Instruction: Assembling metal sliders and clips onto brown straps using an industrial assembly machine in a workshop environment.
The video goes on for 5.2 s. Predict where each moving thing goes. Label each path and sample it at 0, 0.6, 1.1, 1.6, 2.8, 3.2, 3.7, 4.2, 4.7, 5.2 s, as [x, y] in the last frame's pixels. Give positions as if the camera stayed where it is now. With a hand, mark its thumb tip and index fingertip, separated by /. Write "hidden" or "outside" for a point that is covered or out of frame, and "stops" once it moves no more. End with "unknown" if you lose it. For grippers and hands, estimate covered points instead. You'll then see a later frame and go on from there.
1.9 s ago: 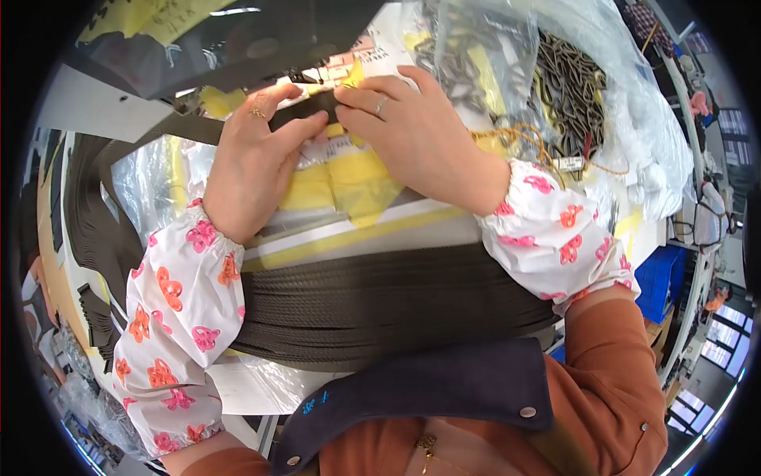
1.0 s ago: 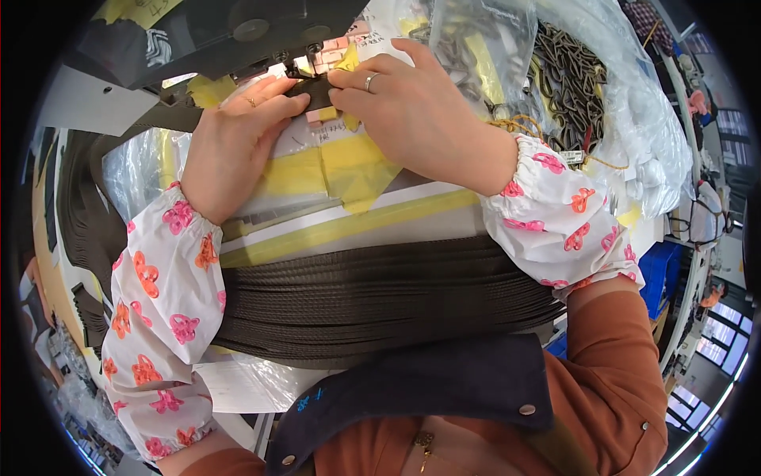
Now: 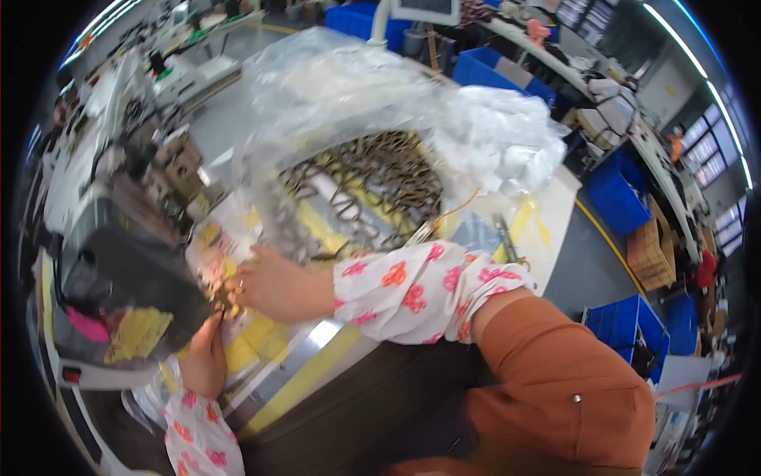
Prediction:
brown webbing strap: [218, 305] [233, 313] [230, 308] [226, 300] [142, 391] [141, 378] stops
brown webbing strap: hidden hidden hidden hidden hidden [298, 414] [186, 400] [186, 401] [174, 400] [168, 394]
metal snap clip: hidden hidden hidden hidden hidden hidden hidden hidden [368, 143] [259, 313]
left hand: [216, 332]/[218, 314] [242, 341]/[240, 334] [230, 337]/[232, 321] [213, 333]/[218, 312] [109, 411]/[103, 406] [270, 425]/[265, 428] [295, 400]/[280, 376] [286, 377]/[274, 381] [265, 362]/[263, 367] [240, 339]/[236, 346]
right hand: [258, 306]/[241, 301] [276, 309]/[257, 313] [272, 298]/[252, 301] [265, 287]/[247, 287] [197, 386]/[195, 381] [332, 404]/[327, 383] [321, 400]/[319, 380] [361, 151]/[360, 150] [373, 145]/[375, 145] [265, 314]/[255, 308]

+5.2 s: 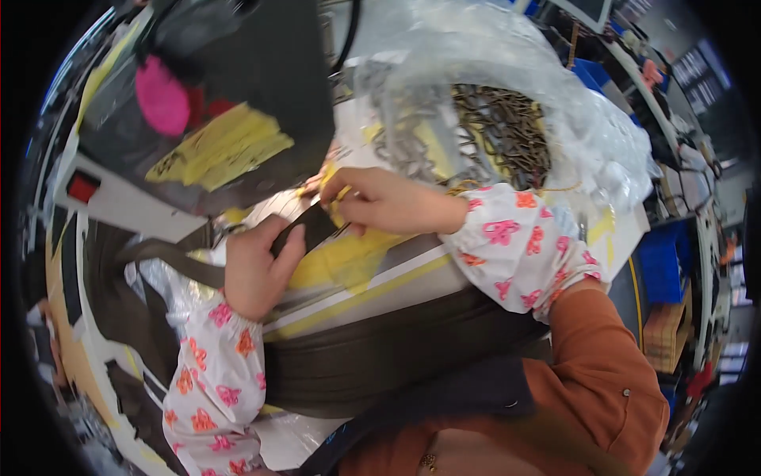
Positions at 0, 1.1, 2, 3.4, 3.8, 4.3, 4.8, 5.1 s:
brown webbing strap: [190, 267] [206, 272] [203, 288] [241, 226] [246, 222] [229, 225] [218, 240] [223, 225]
metal snap clip: [334, 208] [343, 239] [334, 241] [362, 204] [356, 179] [329, 209] hidden hidden
left hand: [303, 228]/[293, 236] [315, 227]/[311, 216] [318, 225]/[309, 238] [302, 238]/[308, 214] [307, 238]/[314, 206] [310, 234]/[318, 209] [296, 245]/[307, 212] [294, 231]/[309, 208]
right hand: [342, 211]/[330, 203] [332, 215]/[337, 242] [328, 214]/[343, 223] [334, 210]/[332, 183] [339, 206]/[331, 177] [334, 216]/[322, 198] stops

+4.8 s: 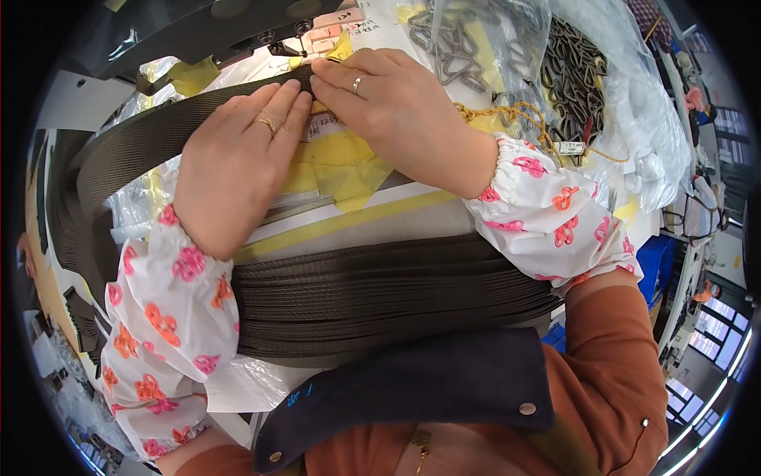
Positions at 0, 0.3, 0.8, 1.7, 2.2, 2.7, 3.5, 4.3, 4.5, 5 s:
brown webbing strap: [172, 125] [181, 109] [166, 112] [144, 114] [128, 123] [143, 116] [300, 74] [200, 104] [168, 122] [151, 136]
left hand: [279, 135]/[302, 91] [280, 117]/[307, 88] [282, 114]/[298, 87] [267, 89]/[290, 65] [262, 86]/[286, 62] [287, 115]/[293, 99] [259, 113]/[277, 94] [129, 120]/[128, 121] [121, 165]/[122, 173] [100, 140]/[95, 141]
right hand: [349, 109]/[335, 85] [356, 97]/[332, 82] [356, 101]/[338, 90] [360, 79]/[336, 64] [361, 71]/[332, 55] [357, 100]/[333, 86] [333, 103]/[329, 99] [334, 87]/[325, 75] [336, 97]/[334, 78] [227, 165]/[225, 153]

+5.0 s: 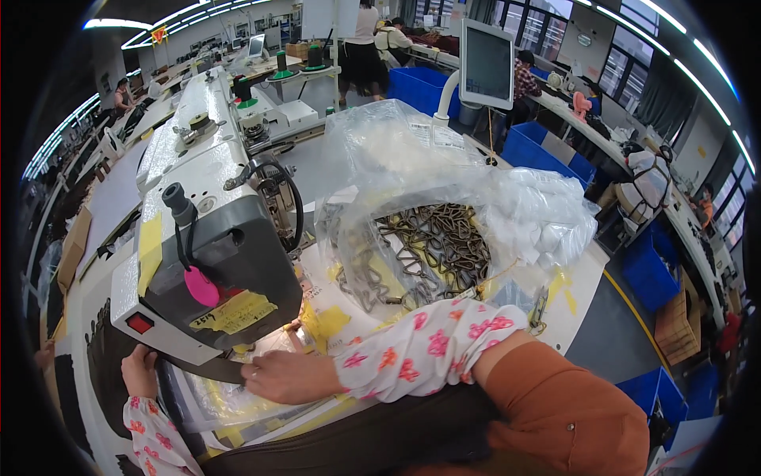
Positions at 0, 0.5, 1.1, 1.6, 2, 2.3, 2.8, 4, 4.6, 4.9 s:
brown webbing strap: [208, 368] [137, 365] [177, 359] hidden hidden hidden hidden hidden hidden hidden
brown webbing strap: hidden hidden [325, 422] [292, 404] [222, 383] [212, 396] [211, 385] [214, 388] [214, 389] [210, 393]
metal snap clip: hidden hidden hidden hidden hidden hidden [429, 226] [321, 346] [319, 343] hidden
left hand: [150, 358]/[146, 357] [182, 383]/[177, 374] [289, 427]/[288, 429] [227, 398]/[219, 405] [335, 375]/[320, 373] [324, 382]/[313, 383] [318, 362]/[312, 362] [314, 359]/[304, 343] [306, 349]/[306, 339] [308, 356]/[305, 340]
right hand: [264, 387]/[261, 380] [325, 424]/[320, 404] [362, 413]/[359, 391] [360, 387]/[359, 375] [383, 317]/[381, 310] [422, 238]/[425, 232] [414, 237]/[412, 234] [316, 351]/[316, 335] [318, 348]/[322, 364] [319, 343]/[323, 359]

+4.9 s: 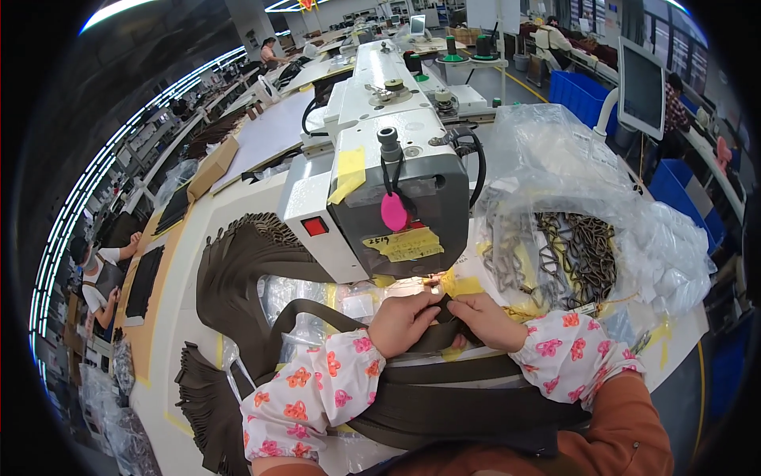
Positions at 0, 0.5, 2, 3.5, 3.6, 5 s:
brown webbing strap: [327, 314] [329, 322] [366, 308] [372, 297] [363, 300] [356, 287]
metal snap clip: hidden hidden [477, 314] [465, 284] [460, 284] hidden
left hand: [435, 312]/[438, 298] [437, 308]/[436, 301] [463, 360]/[473, 353] [426, 305]/[436, 289] [425, 307]/[435, 290] [420, 319]/[433, 298]
right hand: [448, 304]/[444, 320] [447, 300]/[445, 312] [459, 276]/[448, 289] [450, 296]/[446, 273] [450, 296]/[445, 273] [453, 307]/[447, 295]

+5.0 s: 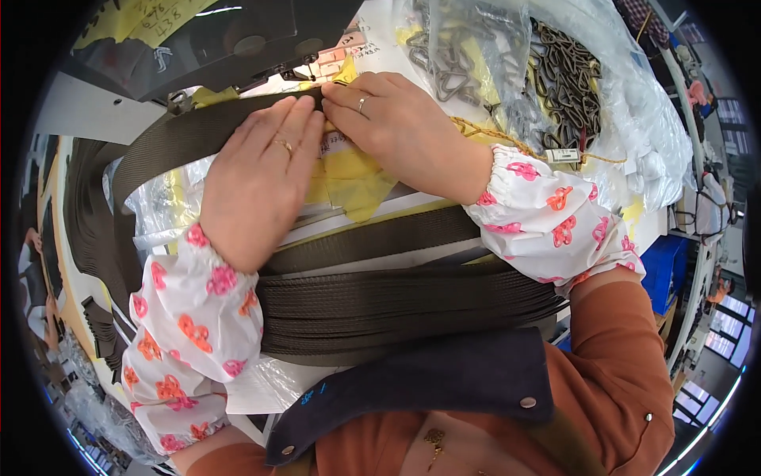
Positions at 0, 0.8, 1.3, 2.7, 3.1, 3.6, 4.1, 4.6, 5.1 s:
brown webbing strap: [184, 134] [185, 134] [183, 129] [200, 122] [193, 127] [198, 123] [313, 101] [212, 126] [211, 138]
left hand: [299, 157]/[317, 117] [299, 130]/[312, 107] [295, 122]/[302, 107] [286, 119]/[297, 101] [297, 139]/[300, 127] [285, 129]/[300, 114] [272, 126]/[292, 106] [152, 146]/[152, 151] [141, 142]/[132, 147]
right hand: [356, 128]/[344, 108] [361, 120]/[346, 107] [365, 115]/[345, 102] [361, 104]/[339, 93] [363, 119]/[342, 112] [365, 112]/[348, 107] [363, 97]/[342, 89] [339, 108]/[340, 91] [285, 162]/[279, 150]

